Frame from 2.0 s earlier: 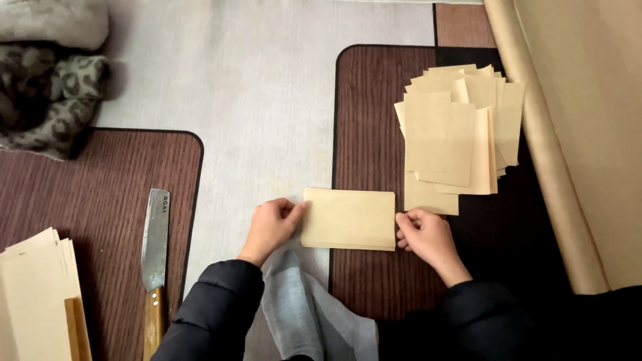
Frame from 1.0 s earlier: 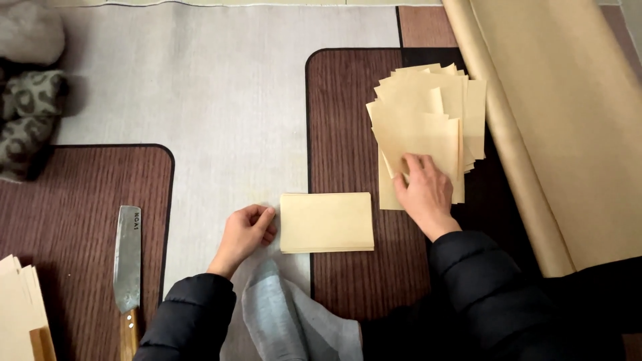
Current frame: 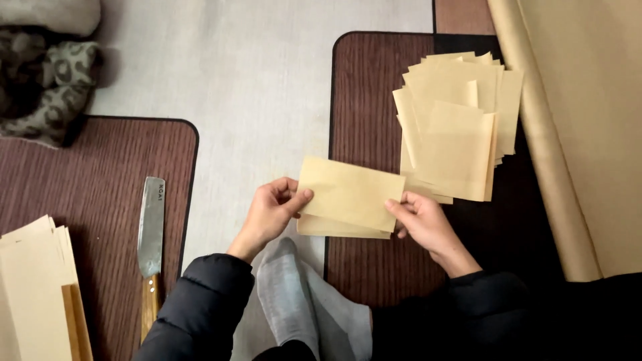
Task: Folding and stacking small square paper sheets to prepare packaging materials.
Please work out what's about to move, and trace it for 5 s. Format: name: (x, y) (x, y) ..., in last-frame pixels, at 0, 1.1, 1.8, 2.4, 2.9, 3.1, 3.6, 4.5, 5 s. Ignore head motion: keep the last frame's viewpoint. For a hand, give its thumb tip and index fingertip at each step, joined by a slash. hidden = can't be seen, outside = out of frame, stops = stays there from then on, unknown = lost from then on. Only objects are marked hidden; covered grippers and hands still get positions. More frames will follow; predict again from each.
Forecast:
tan paper sheet: (350, 194) (342, 205) (345, 187) stops
tan paper sheet: (456, 148) (456, 148) (456, 150) (458, 149) (452, 160) (380, 171) (368, 227) (363, 233) (363, 246)
left hand: (312, 194)/(308, 196) (304, 211)/(294, 217) (289, 195)/(291, 198) (297, 190)/(299, 187) (370, 220)/(375, 182) (382, 225)/(388, 175) (344, 209)/(345, 216) (333, 210)/(340, 201) (337, 227)/(344, 217)
right hand: (387, 204)/(386, 207) (385, 209)/(393, 218) (482, 182)/(496, 182) (486, 190)/(494, 193) (456, 179)/(447, 180) (374, 225)/(369, 215) (399, 206)/(389, 200) (395, 208)/(385, 188) (386, 222)/(373, 211)

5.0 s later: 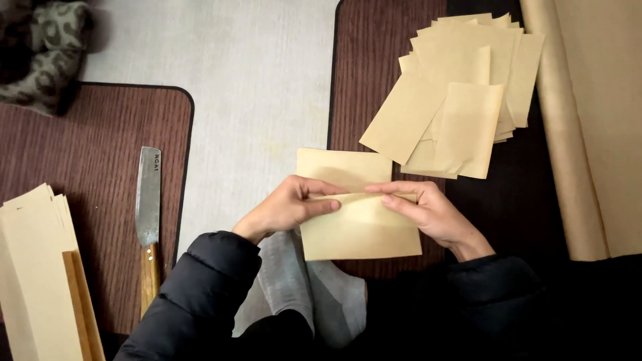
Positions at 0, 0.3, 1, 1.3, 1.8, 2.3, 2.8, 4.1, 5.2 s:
tan paper sheet: (360, 227) (362, 224) (362, 212) (345, 201) (343, 186) (342, 186) (347, 183) hidden hidden
tan paper sheet: (403, 118) (403, 118) (403, 118) (403, 118) (403, 118) (403, 118) (427, 104) (338, 181) (339, 178)
left hand: (333, 206)/(342, 195) (328, 195)/(339, 185) (316, 196)/(320, 176) (302, 195)/(300, 199) (305, 183)/(293, 189) (306, 184)/(291, 191) (292, 167)/(286, 180) (302, 193)/(287, 198) (309, 185)/(291, 182)
right hand: (386, 202)/(373, 190) (397, 200)/(384, 190) (404, 193)/(397, 158) (387, 196)/(389, 201) (385, 184)/(392, 196) (381, 186)/(394, 196) (436, 138)/(435, 138) (385, 185)/(385, 193) (386, 181)/(397, 196)

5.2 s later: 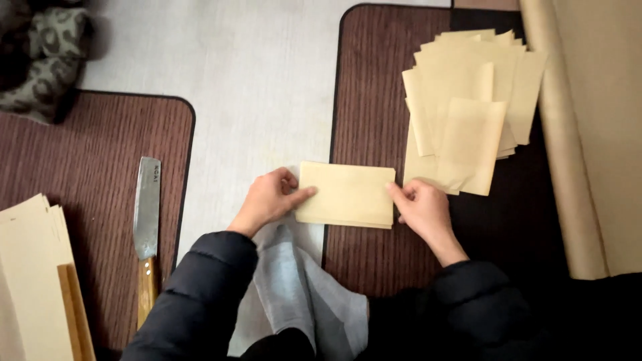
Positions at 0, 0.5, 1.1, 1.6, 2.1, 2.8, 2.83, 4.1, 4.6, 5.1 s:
tan paper sheet: (346, 194) (367, 214) (367, 214) (367, 214) (367, 214) hidden hidden hidden hidden hidden
tan paper sheet: (470, 145) (471, 147) (424, 214) (374, 212) (374, 230) (362, 218) (360, 216) (329, 212) (306, 193) (306, 193)
tan paper sheet: hidden hidden (463, 110) (463, 110) (463, 110) (463, 110) (463, 110) (463, 110) (463, 110) (462, 130)
left hand: (311, 194)/(293, 191) (283, 165)/(276, 167) (352, 186)/(371, 171) (326, 176)/(326, 175) (313, 188)/(324, 181) (311, 184)/(318, 164) (310, 185)/(314, 164) (307, 192)/(292, 199) (293, 172)/(282, 177) (287, 174)/(286, 176)
right hand: (388, 190)/(399, 204) (481, 178)/(487, 183) (403, 187)/(395, 176) (400, 195)/(392, 185) (407, 197)/(395, 184) (400, 198)/(395, 164) (398, 199)/(393, 175) (383, 200)/(393, 213) (448, 164)/(464, 144) (442, 172)/(457, 158)

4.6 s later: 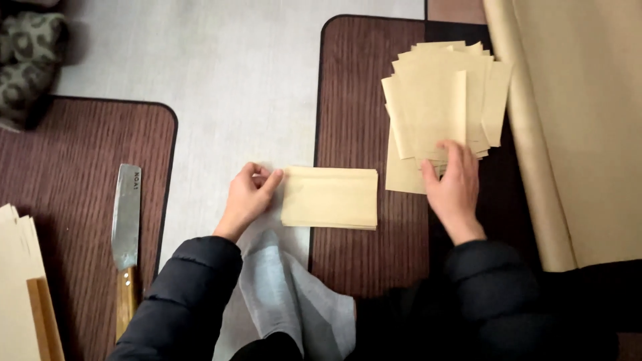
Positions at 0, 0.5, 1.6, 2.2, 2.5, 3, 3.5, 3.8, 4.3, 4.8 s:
tan paper sheet: (439, 113) (437, 132) (363, 109) (355, 166) (332, 166) (341, 166) (339, 174) (332, 182) (335, 179) (328, 197)
left hand: (280, 173)/(269, 179) (274, 176)/(273, 178) (386, 222)/(374, 146) (322, 160)/(326, 155) (294, 157)/(293, 154) (315, 154)/(316, 148) (312, 153)/(320, 144) (303, 154)/(312, 145) (291, 156)/(300, 148) (291, 189)/(287, 198)
right hand: (425, 163)/(439, 143) (420, 171)/(433, 158) (387, 179)/(371, 189) (401, 161)/(390, 155) (371, 172)/(363, 162) (379, 153)/(368, 146) (378, 147)/(364, 143) (379, 159)/(367, 155) (382, 159)/(371, 153) (376, 199)/(374, 206)

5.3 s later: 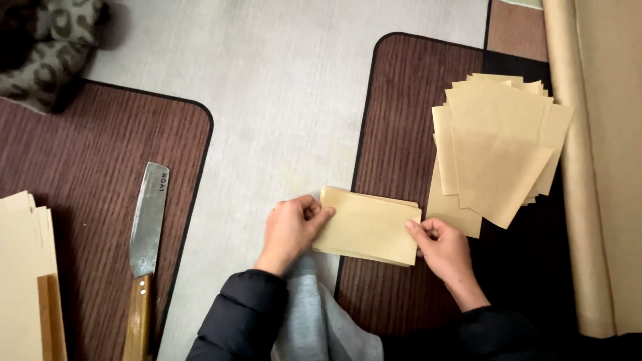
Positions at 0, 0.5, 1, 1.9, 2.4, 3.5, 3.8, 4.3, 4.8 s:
tan paper sheet: (505, 178) (505, 178) (506, 169) (407, 151) (381, 185) (391, 232) (387, 229) (372, 233) (367, 224)
left hand: (332, 215)/(318, 222) (327, 216)/(310, 206) (305, 173)/(289, 168) (414, 189)/(446, 148) (367, 170)/(361, 165) (344, 195)/(357, 190) (341, 196)/(345, 158) (332, 215)/(318, 224) (336, 211)/(318, 216)
right hand: (409, 225)/(413, 236) (408, 225)/(417, 238) (476, 204)/(489, 210) (463, 207)/(440, 169) (452, 198)/(431, 190) (451, 209)/(437, 196) (450, 212)/(436, 200) (421, 229)/(418, 240) (412, 220)/(417, 231)

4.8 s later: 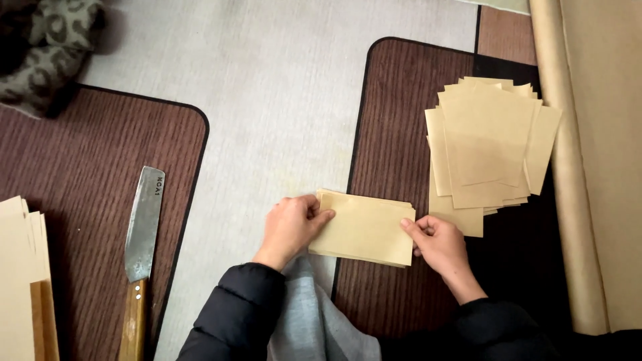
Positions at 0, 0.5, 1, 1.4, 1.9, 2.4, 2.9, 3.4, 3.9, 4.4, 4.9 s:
tan paper sheet: (485, 142) (485, 142) (485, 142) (483, 146) (470, 158) (473, 157) (410, 210) (369, 227) (365, 231) stops
left hand: (331, 217)/(313, 223) (328, 211)/(310, 209) (314, 208)/(306, 202) (332, 206)/(329, 193) (337, 208)/(335, 194) (335, 207)/(334, 194) (353, 191)/(338, 157) (332, 221)/(332, 210) (323, 217)/(311, 226) stops
right hand: (406, 225)/(410, 236) (404, 224)/(413, 234) (430, 217)/(432, 221) (455, 197)/(483, 171) (455, 195)/(475, 185) (478, 193)/(482, 187) (450, 212)/(443, 191) (416, 236)/(410, 243) (410, 239)/(411, 256) (408, 233)/(410, 249) (404, 232)/(412, 248)

